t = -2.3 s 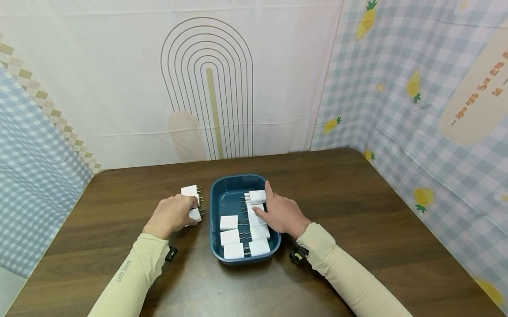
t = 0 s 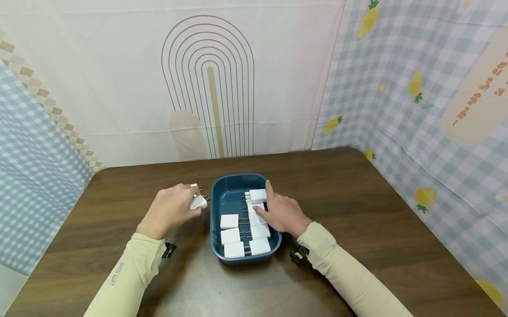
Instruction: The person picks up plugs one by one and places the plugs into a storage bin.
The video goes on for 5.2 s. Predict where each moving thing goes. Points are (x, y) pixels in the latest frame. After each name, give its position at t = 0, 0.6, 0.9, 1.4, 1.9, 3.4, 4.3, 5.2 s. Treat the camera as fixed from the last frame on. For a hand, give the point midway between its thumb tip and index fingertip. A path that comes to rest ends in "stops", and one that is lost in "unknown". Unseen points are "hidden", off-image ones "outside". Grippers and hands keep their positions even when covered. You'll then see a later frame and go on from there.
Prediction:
white plug adapter: (198, 203) (201, 197) (206, 198) (217, 199) (224, 202) (228, 207) stops
left hand: (199, 203) (204, 196) (211, 196) (222, 198) (229, 201) (231, 206) (234, 208) (234, 211)

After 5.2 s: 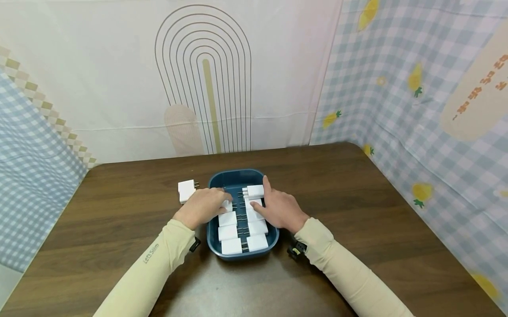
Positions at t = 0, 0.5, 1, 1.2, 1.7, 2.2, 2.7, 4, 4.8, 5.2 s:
left hand: (232, 207) (232, 207) (232, 207) (232, 207) (230, 205) (229, 197) (216, 185) (194, 195) stops

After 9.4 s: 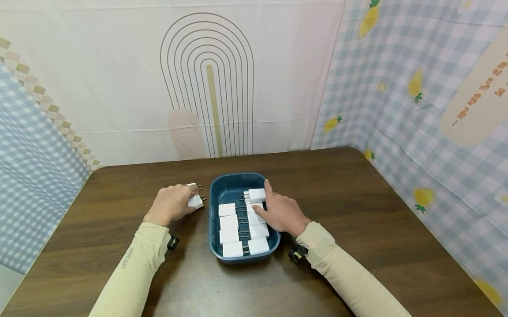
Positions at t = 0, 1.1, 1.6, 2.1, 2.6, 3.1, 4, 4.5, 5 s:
white plug adapter: (195, 202) (197, 191) (200, 187) (210, 187) (219, 189) (224, 193) stops
left hand: (197, 201) (198, 192) (201, 187) (213, 186) (221, 190) (228, 193) stops

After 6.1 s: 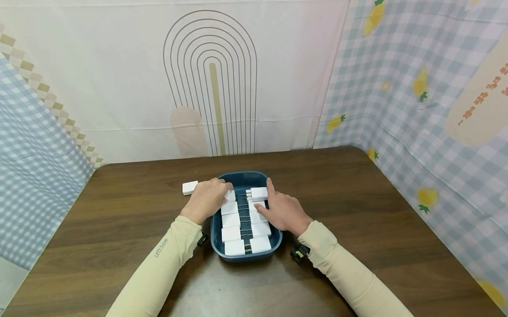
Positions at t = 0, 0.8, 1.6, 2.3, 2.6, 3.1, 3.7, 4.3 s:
left hand: (231, 195) (231, 197) (231, 197) (231, 197) (230, 197) (230, 195) (231, 194) (222, 184)

